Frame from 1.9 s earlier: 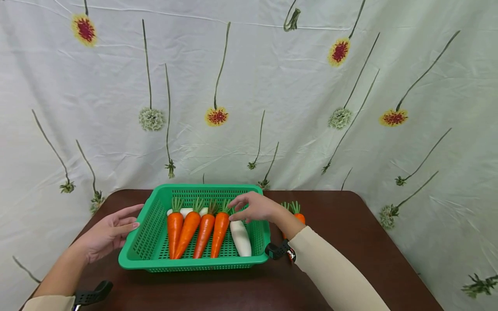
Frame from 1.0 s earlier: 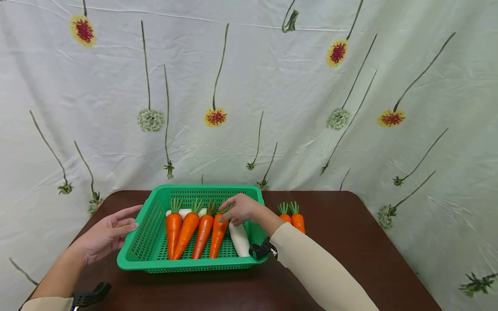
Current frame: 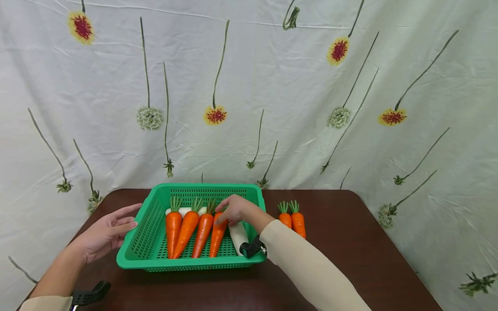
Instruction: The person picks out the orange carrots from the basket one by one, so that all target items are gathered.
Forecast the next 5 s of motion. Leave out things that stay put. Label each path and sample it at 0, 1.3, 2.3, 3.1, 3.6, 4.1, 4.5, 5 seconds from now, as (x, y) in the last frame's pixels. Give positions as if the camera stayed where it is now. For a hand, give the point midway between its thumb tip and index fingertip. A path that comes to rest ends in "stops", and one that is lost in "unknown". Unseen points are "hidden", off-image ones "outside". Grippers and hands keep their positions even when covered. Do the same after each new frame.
orange carrot with green top: (218, 232) (217, 232) (221, 223) (231, 213) (239, 212) (250, 213) (259, 216) (272, 215)
right hand: (206, 218) (203, 218) (209, 204) (221, 193) (228, 191) (239, 191) (250, 193) (265, 193)

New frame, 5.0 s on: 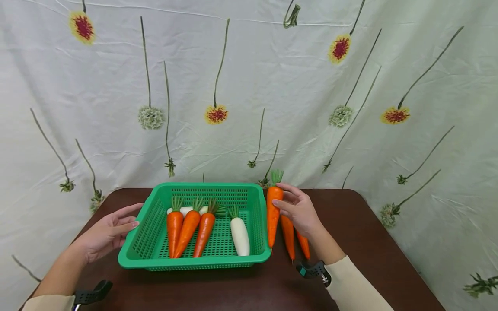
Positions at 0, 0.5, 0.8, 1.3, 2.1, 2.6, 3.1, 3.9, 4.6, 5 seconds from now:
orange carrot with green top: (273, 215) (289, 220) (297, 225) (309, 229) (315, 233) stops
right hand: (266, 192) (281, 199) (288, 203) (300, 206) (305, 213) (302, 214) (302, 216) (302, 216) (303, 216) (303, 212)

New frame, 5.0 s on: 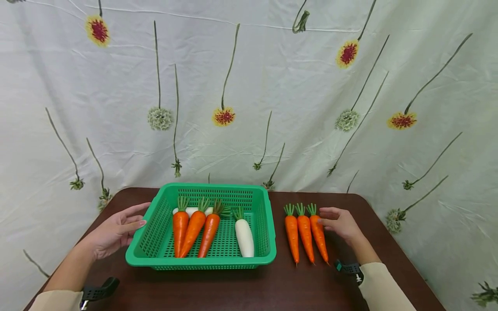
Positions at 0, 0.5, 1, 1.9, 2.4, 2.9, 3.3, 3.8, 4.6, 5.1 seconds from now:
right hand: (308, 215) (300, 208) (281, 207) (250, 208) (235, 208) (220, 210) (215, 209) (209, 213) (203, 218) (200, 218)

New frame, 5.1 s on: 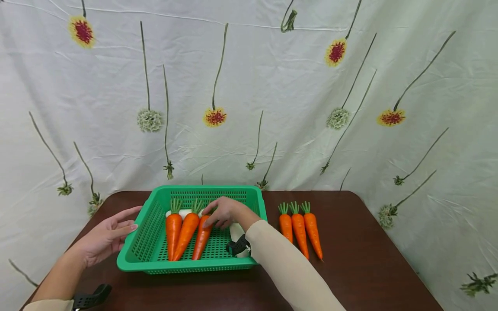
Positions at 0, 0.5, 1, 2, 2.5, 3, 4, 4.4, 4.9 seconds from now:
orange carrot with olive-green top: (203, 236) (202, 236) (202, 236) (208, 231) (212, 221) (218, 215) (231, 210) (240, 209) (259, 211)
right hand: (193, 220) (190, 223) (190, 224) (196, 216) (199, 205) (205, 198) (218, 190) (229, 189) (249, 191)

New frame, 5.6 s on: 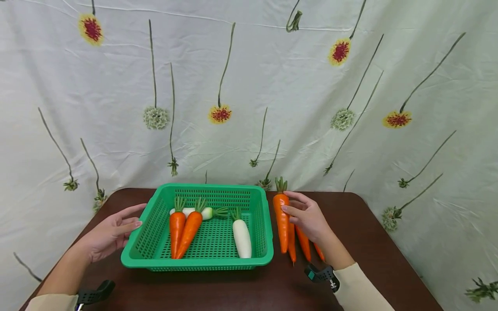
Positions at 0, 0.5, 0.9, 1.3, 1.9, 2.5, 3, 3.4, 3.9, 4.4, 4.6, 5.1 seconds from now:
orange carrot with olive-green top: (282, 221) (295, 229) (298, 238) (301, 241) (323, 236) (324, 237) (322, 234) (322, 236) stops
right hand: (274, 199) (287, 205) (296, 208) (305, 210) (317, 215) (317, 217) (316, 218) (316, 218) (317, 218) (319, 216) (317, 212) (299, 208)

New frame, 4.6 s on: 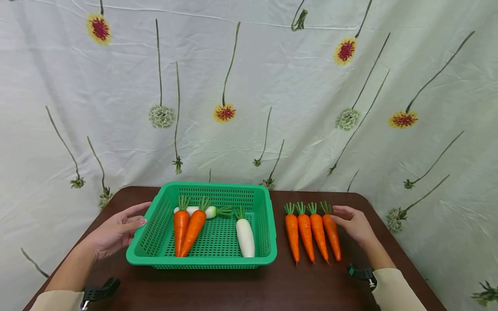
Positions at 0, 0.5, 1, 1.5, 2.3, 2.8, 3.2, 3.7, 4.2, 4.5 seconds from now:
right hand: (320, 212) (302, 208) (286, 208) (274, 208) (253, 207) (240, 208) (227, 210) (219, 206) (210, 207) (206, 206)

